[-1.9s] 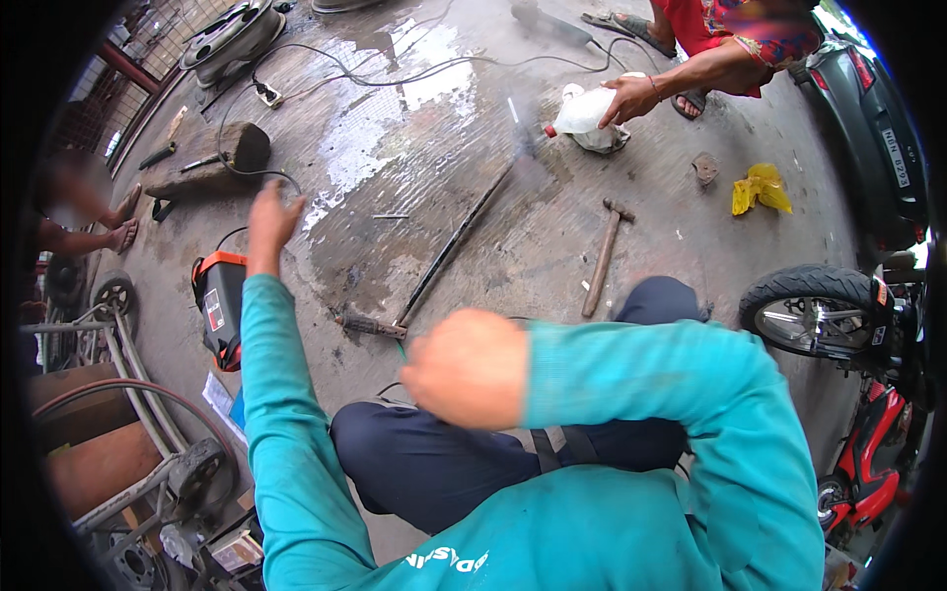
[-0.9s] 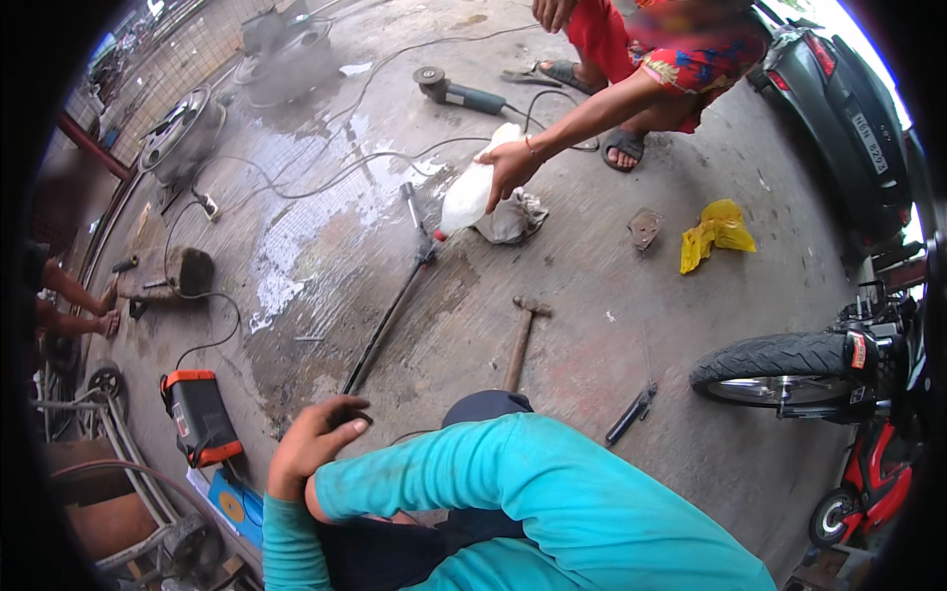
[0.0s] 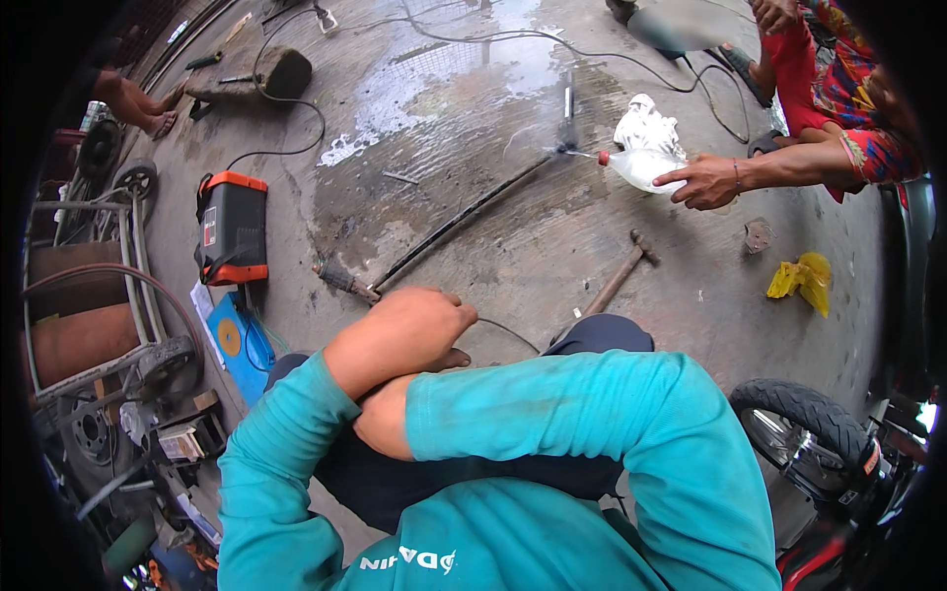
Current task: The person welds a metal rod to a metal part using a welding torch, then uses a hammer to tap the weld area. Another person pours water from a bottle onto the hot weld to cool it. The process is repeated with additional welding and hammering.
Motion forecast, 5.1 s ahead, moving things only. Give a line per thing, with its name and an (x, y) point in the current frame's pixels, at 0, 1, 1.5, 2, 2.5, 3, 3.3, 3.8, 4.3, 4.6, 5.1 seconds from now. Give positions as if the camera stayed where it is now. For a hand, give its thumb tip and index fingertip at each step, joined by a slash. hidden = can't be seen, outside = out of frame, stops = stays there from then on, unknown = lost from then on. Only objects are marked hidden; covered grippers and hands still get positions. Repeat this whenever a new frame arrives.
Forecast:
long metal shaft with universal joint: (485, 204) (485, 204) (485, 204) (485, 204) (485, 204) (485, 204) (485, 204) (500, 184) (414, 196) (448, 210) (442, 227)
wooden-handled hammer: (616, 284) (616, 284) (616, 284) (616, 284) (616, 284) (616, 284) (616, 284) (619, 287) (623, 269) (630, 269) (639, 272)
welding ground clamp with green cable: (345, 279) (345, 279) (345, 279) (345, 279) (345, 279) (345, 279) (345, 279) (345, 279) (271, 303) (291, 304) (318, 305)
left hand: (456, 361)/(459, 328) (467, 435)/(457, 425) (317, 310)/(334, 273) outside outside (269, 299)/(288, 275) (310, 221)/(316, 212) (421, 251)/(421, 229) (318, 263)/(320, 259) (365, 274)/(359, 259) (311, 279)/(304, 278)
right hand: (390, 435)/(385, 426) (408, 520)/(390, 506) (393, 463)/(390, 424) (640, 568)/(653, 540) outside (764, 390)/(742, 346) unknown

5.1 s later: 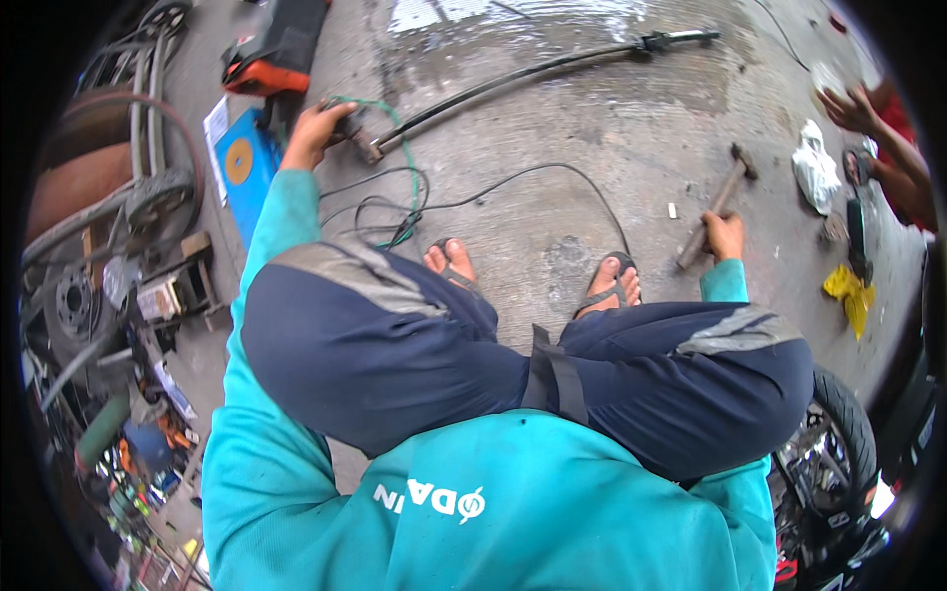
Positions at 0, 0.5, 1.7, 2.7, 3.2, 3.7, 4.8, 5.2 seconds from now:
long metal shaft with universal joint: (533, 71) (533, 71) (614, 87) (666, 154) (664, 161) (657, 162) (522, 57) (526, 56)
wooden-handled hammer: (719, 204) (715, 197) (716, 199) (710, 196) (707, 196) (709, 196) (674, 105) (661, 107)
welding ground clamp with green cable: (355, 133) (303, 176) hidden (350, 184) stops
left hand: (352, 106)/(341, 108) (321, 130)/(293, 114) (412, 213)/(482, 184) (630, 310)/(642, 288) (613, 320)/(626, 301) (618, 292)/(637, 277) (303, 119)/(318, 105) (307, 119)/(322, 104)
right hand: (703, 211)/(714, 216) (710, 200)/(705, 201) (713, 189)/(701, 190) (703, 188)/(696, 192) (700, 187)/(693, 192) (708, 184)/(696, 187) (664, 115)/(676, 107) (655, 114)/(666, 103)

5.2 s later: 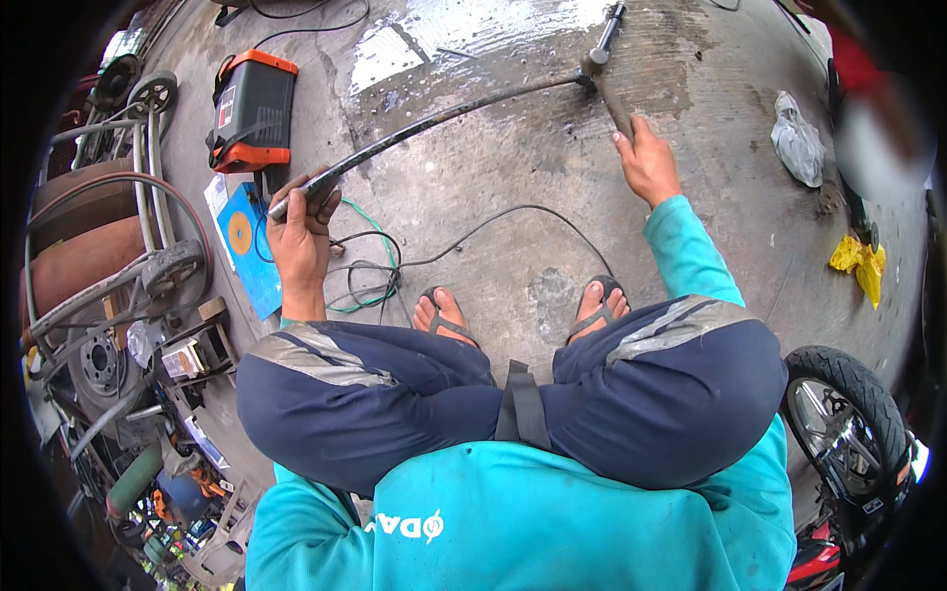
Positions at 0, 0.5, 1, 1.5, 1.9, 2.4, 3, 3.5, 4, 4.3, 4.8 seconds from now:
long metal shaft with universal joint: (466, 106) (460, 108) (458, 104) (455, 105) (455, 109) (462, 108) (457, 104) (432, 101) (428, 101) (429, 102) (435, 104)
wooden-handled hammer: (623, 121) (623, 114) (616, 119) (615, 99) (614, 114) (623, 114) (637, 131) (613, 105) (594, 89) stops
left hand: (292, 194)/(304, 178) (289, 190)/(302, 177) (279, 187)/(299, 180) (283, 188)/(303, 183) (288, 188)/(300, 181) (291, 186)/(300, 178) (286, 192)/(296, 181) (273, 191)/(277, 182) (273, 189)/(279, 177) (279, 187)/(283, 174) (280, 191)/(287, 178)
right hand: (617, 129)/(629, 115) (616, 124)/(626, 113) (612, 125)/(624, 117) (606, 107)/(617, 98) (608, 123)/(621, 121) (616, 121)/(627, 123) (627, 121)/(629, 133) (604, 106)/(614, 102) (588, 100)/(600, 96) (593, 99)/(608, 94) (593, 94)/(605, 88)

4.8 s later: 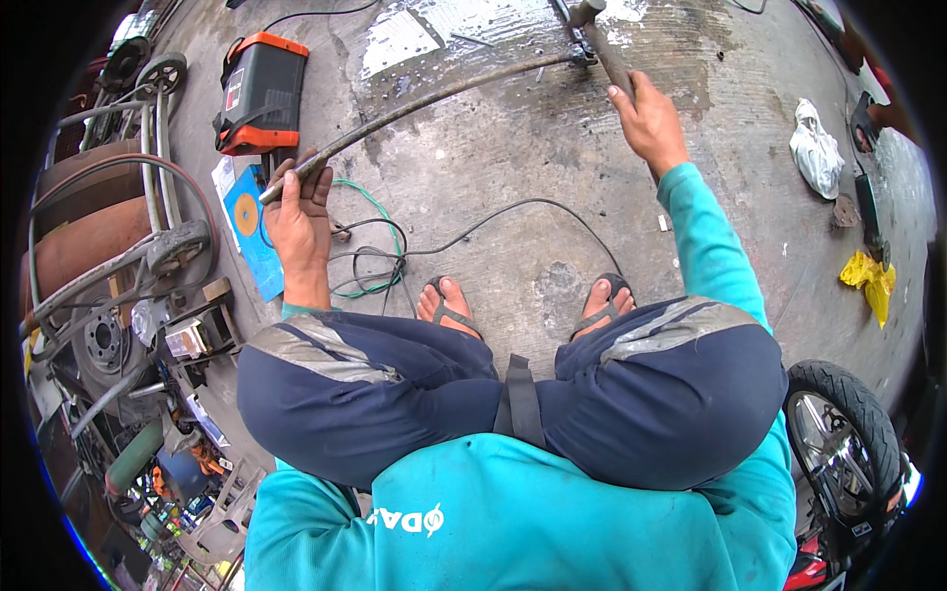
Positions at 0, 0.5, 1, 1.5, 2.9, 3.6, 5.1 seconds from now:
long metal shaft with universal joint: (448, 90) (441, 87) (469, 26) (528, 35) (543, 84) stops
wooden-handled hammer: (618, 80) (641, 101) (665, 144) (745, 232) (665, 153) (670, 164) (693, 180)
left hand: (286, 175)/(293, 162) (269, 173)/(278, 163) (189, 26)/(222, 57) (270, 18)/(294, 38) (294, 75)/(330, 89) (307, 79)/(338, 96) (315, 91)/(341, 106)
right hand: (613, 89)/(625, 83) (630, 104)/(641, 98) (657, 140)/(659, 140) (734, 238)/(746, 227) (654, 150)/(669, 152) (656, 163)/(669, 168) (683, 172)/(686, 187)

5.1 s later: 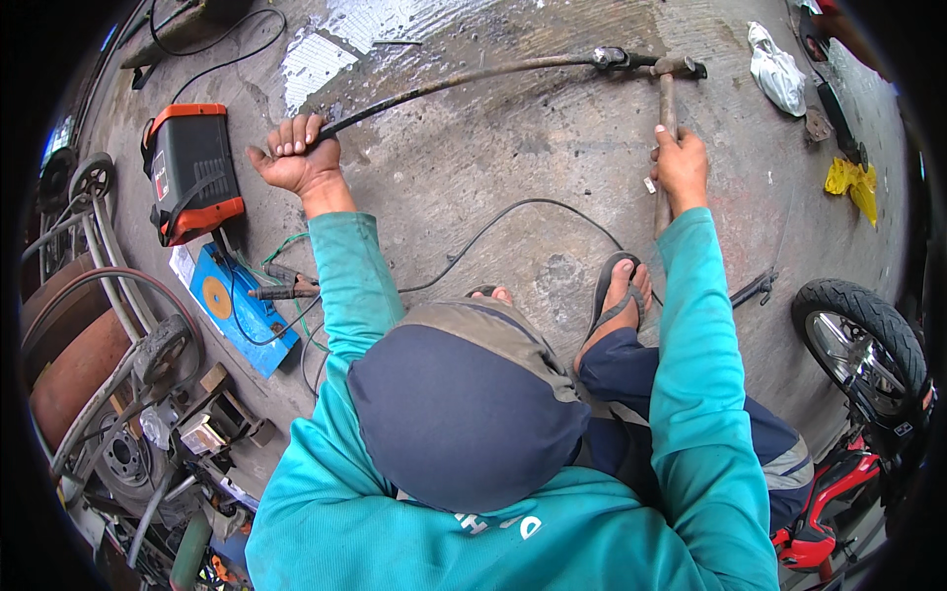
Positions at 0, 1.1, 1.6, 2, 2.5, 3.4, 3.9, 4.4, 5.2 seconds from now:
long metal shaft with universal joint: (488, 72) (498, 88) (497, 87) (496, 90) (504, 106) (526, 122) (502, 120) (491, 78) (536, 54)
wooden-handled hammer: (667, 133) (649, 144) (645, 132) (652, 139) (704, 96) (781, 158) hidden hidden (742, 206)
left hand: (244, 149)/(277, 157) (239, 161)/(276, 171) (227, 158)/(269, 164) (256, 152)/(283, 151) (294, 179)/(315, 173) (396, 178)/(393, 160) (375, 168)/(374, 150) (376, 122)/(345, 135) (449, 164)/(417, 190)
right hand: (656, 128)/(660, 141) (635, 146)/(644, 150) (632, 139)/(645, 139) (641, 137)/(645, 146) (698, 113)/(708, 103) (803, 164)/(797, 137) unknown

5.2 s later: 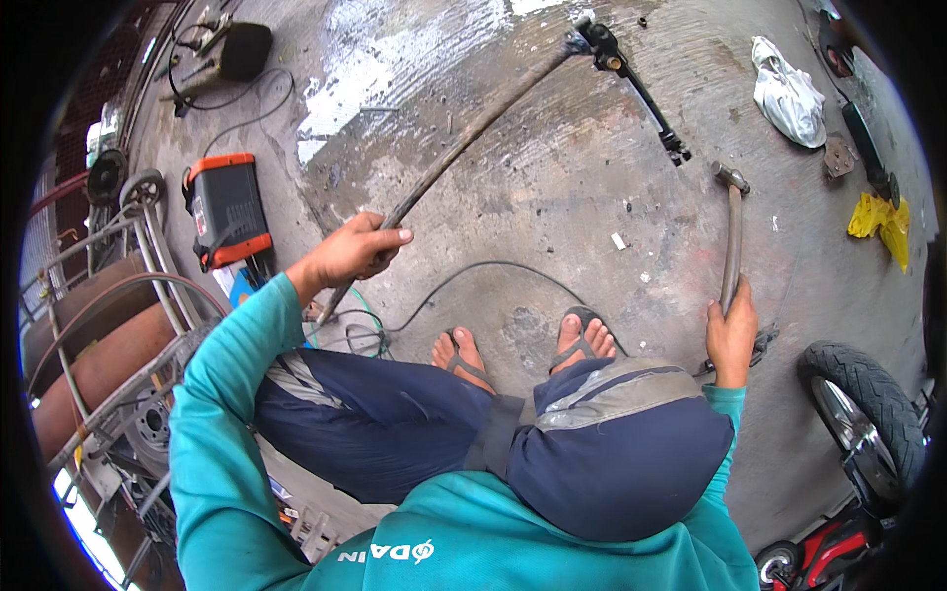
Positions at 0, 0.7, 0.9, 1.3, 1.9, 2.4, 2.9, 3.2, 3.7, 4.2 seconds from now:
long metal shaft with universal joint: (488, 118) (461, 133) (449, 132) (446, 139) (423, 134) (485, 115) (468, 123) (464, 125) (469, 125) (471, 129)
wooden-handled hammer: (732, 259) (641, 172) (598, 131) (597, 137) (595, 153) (703, 214) (598, 151) (628, 184) (648, 221) (690, 238)
left hand: (407, 232)/(382, 254) (357, 209)/(352, 210) (345, 194)/(340, 180) (356, 197)/(353, 183) (336, 191)/(317, 186) (339, 180)/(318, 196) (342, 183)/(320, 203) (343, 181)/(322, 207) (344, 191)/(328, 217) (345, 204)/(322, 199)
right hand: (719, 304)/(743, 276) (628, 183)/(633, 186) (589, 139)/(603, 122) (589, 154)/(603, 124) (599, 178)/(613, 162) (684, 219)/(687, 221) (593, 170)/(608, 148) (619, 203)/(630, 191) (636, 233)/(646, 222) (674, 240)/(683, 237)

